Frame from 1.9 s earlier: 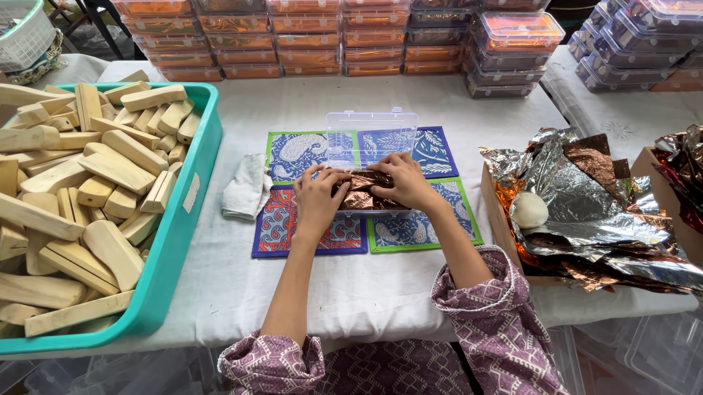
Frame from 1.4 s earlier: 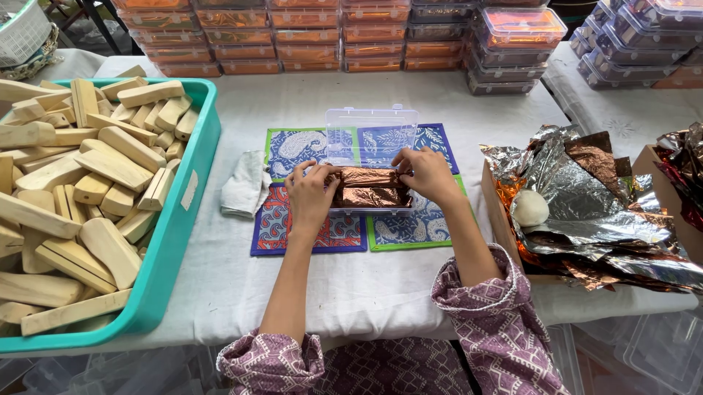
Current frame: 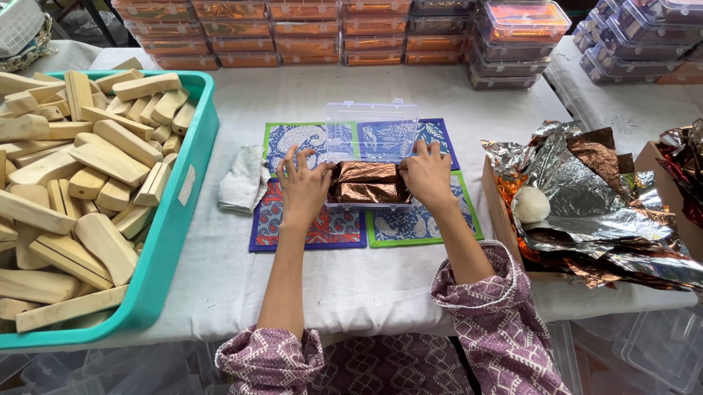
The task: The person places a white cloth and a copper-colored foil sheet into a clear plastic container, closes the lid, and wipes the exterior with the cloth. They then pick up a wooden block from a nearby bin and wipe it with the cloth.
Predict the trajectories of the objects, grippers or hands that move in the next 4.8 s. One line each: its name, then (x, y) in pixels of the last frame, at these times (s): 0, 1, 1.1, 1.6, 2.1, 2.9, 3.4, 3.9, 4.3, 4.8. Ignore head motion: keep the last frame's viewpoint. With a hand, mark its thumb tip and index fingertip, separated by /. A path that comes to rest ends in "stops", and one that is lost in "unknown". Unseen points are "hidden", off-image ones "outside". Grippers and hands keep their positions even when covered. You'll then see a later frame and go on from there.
left hand: (329, 173)/(330, 168) (325, 166)/(321, 165) (328, 170)/(325, 168) (332, 173)/(322, 162) (330, 168)/(314, 150) (314, 155)/(321, 161) (322, 155)/(316, 152) (336, 172)/(324, 154) (335, 171)/(326, 152) (342, 183)/(330, 159)
right hand: (402, 173)/(402, 169) (409, 158)/(403, 151) (409, 156)/(403, 153) (402, 166)/(403, 159) (406, 166)/(410, 147) (406, 155)/(401, 146) (402, 152)/(399, 146) (399, 166)/(395, 149) stops

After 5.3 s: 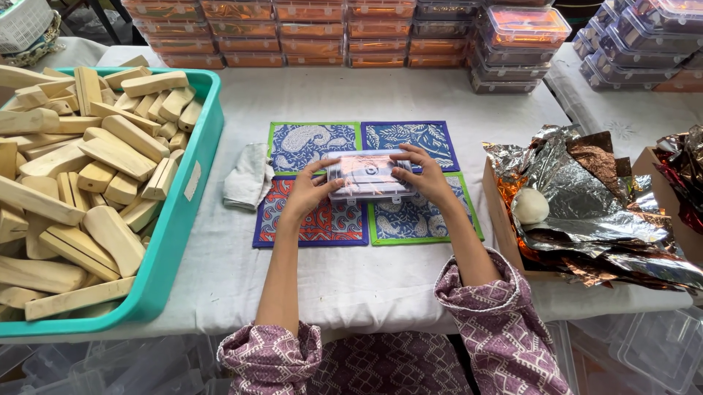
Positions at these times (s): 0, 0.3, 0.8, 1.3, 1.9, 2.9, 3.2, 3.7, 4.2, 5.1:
left hand: (345, 185)/(338, 161) (349, 206)/(347, 173) (346, 197)/(345, 163) (347, 167)/(335, 151) (358, 176)/(334, 154) (352, 163)/(355, 146) (353, 162)/(355, 147) (352, 161)/(355, 151) (352, 160)/(355, 149) (327, 172)/(320, 157)
right hand: (391, 172)/(391, 158) (393, 207)/(388, 160) (391, 203)/(387, 160) (396, 169)/(401, 149) (397, 171)/(409, 136) (396, 165)/(395, 144) (395, 164)/(395, 143) (395, 164)/(396, 140) (396, 162)/(392, 148) (404, 160)/(406, 158)

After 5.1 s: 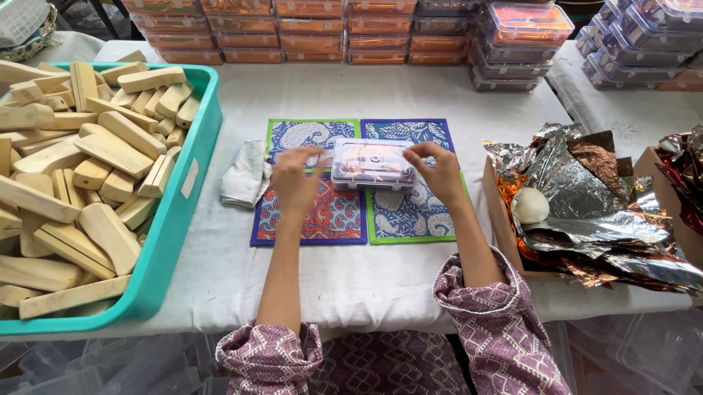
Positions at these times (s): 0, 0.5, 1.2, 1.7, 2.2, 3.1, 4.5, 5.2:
clear plastic container with hinged lid: (373, 165) (375, 165) (374, 166) (374, 166) (373, 165) (380, 175) (350, 159) (282, 137)
copper-colored foil sheet: (373, 165) (375, 164) (354, 164) (352, 165) (361, 169) (380, 176) (350, 161) (280, 138)
white cloth: (245, 176) (263, 162) (389, 169) (389, 167) (361, 169) (419, 138) (406, 140) (329, 168)
left hand: (326, 169)/(319, 154) (271, 162)/(262, 149) (339, 162)/(332, 150) (337, 168)/(330, 157) (326, 159)/(334, 179) (354, 169)/(343, 156) (299, 155)/(316, 159) (236, 168)/(266, 141)
right hand: (405, 156)/(406, 154) (407, 149)/(409, 148) (411, 142)/(436, 121) (371, 165)/(382, 140) (347, 176)/(346, 155) (424, 134)/(411, 139) (409, 139)/(398, 142) (388, 149)/(360, 137)

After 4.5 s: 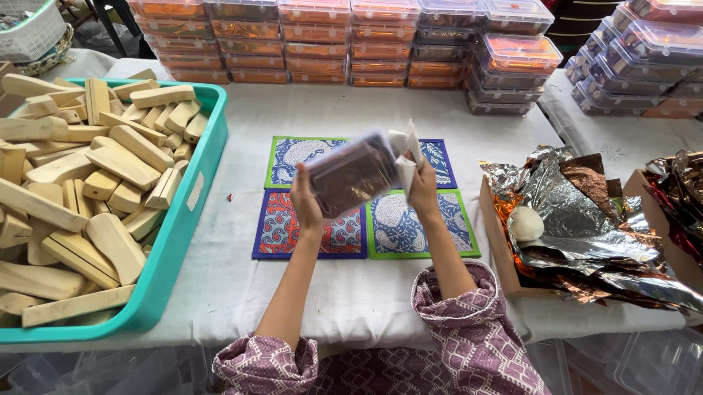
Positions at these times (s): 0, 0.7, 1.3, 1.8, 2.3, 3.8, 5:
clear plastic container with hinged lid: (351, 174) (287, 152) (350, 161) (392, 151) (414, 124) (527, 16) (530, 10)
copper-colored foil sheet: (351, 176) (285, 153) (350, 162) (392, 150) (413, 121) hidden hidden
white cloth: (406, 157) (332, 182) (270, 188) (232, 197) (233, 179) stops
left hand: (303, 170)/(319, 173) (242, 181)/(271, 155) (298, 169)/(322, 162) (277, 187)/(253, 175) (375, 210)/(364, 187) (397, 231)/(394, 216) (402, 220)/(394, 200)
right hand: (409, 156)/(399, 159) (389, 165)/(362, 153) (376, 171)/(376, 166) (416, 163)/(408, 167) (439, 134)/(431, 138) (494, 29)/(522, 12) outside

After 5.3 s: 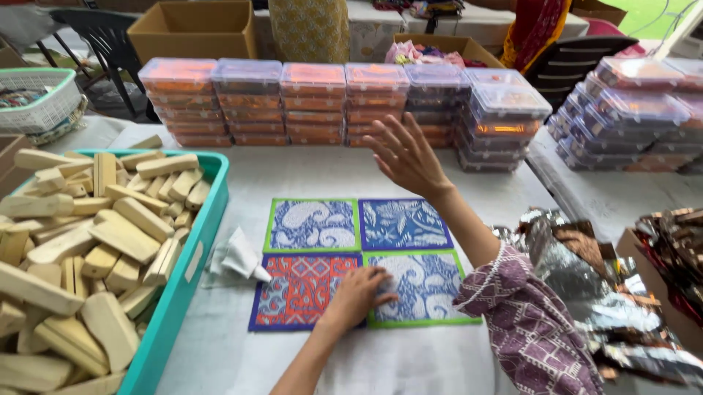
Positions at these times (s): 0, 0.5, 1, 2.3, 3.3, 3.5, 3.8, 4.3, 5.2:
white cloth: (236, 259) (236, 259) (236, 259) (379, 269) (375, 266) (379, 260) (381, 267) (379, 253) (381, 266)
left hand: (396, 297)/(388, 276) (373, 271)/(368, 264) (368, 267)/(363, 265) (363, 250)/(371, 246) (363, 258)/(354, 240) (370, 264)/(345, 222) (359, 258)/(322, 224) (360, 266)/(351, 233) (366, 259)/(359, 251)
right hand: (374, 156)/(367, 131) (370, 246)/(383, 223) (372, 262)/(373, 241) (391, 240)/(385, 232) (377, 263)/(401, 225) (394, 246)/(409, 222) (394, 253)/(417, 221) (403, 256)/(400, 229) (380, 258)/(381, 250)

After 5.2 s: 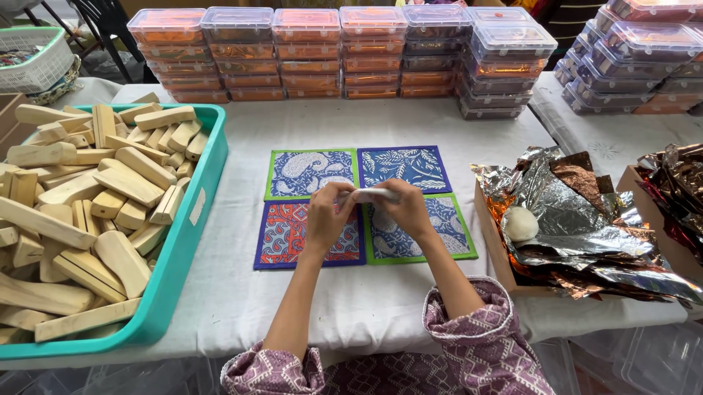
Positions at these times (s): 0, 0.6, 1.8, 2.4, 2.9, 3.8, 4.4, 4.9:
white cloth: (373, 202) (335, 206) (416, 173) (418, 174) (418, 177) stops
pair of pale wooden blocks: (168, 205) (168, 205) (168, 205) (168, 205) (168, 205) (166, 195) (223, 143) (364, 200)
left hand: (359, 198)/(351, 191) (309, 176)/(312, 182) (310, 180)/(309, 174) (64, 212)/(30, 198) (135, 185)/(145, 183) (169, 204)/(130, 180) (231, 163)/(221, 161) (362, 197)/(356, 184)
right hand: (374, 198)/(374, 191) (387, 178)/(387, 169) (442, 166)/(423, 154) (446, 167)/(429, 153) (448, 166)/(428, 154) stops

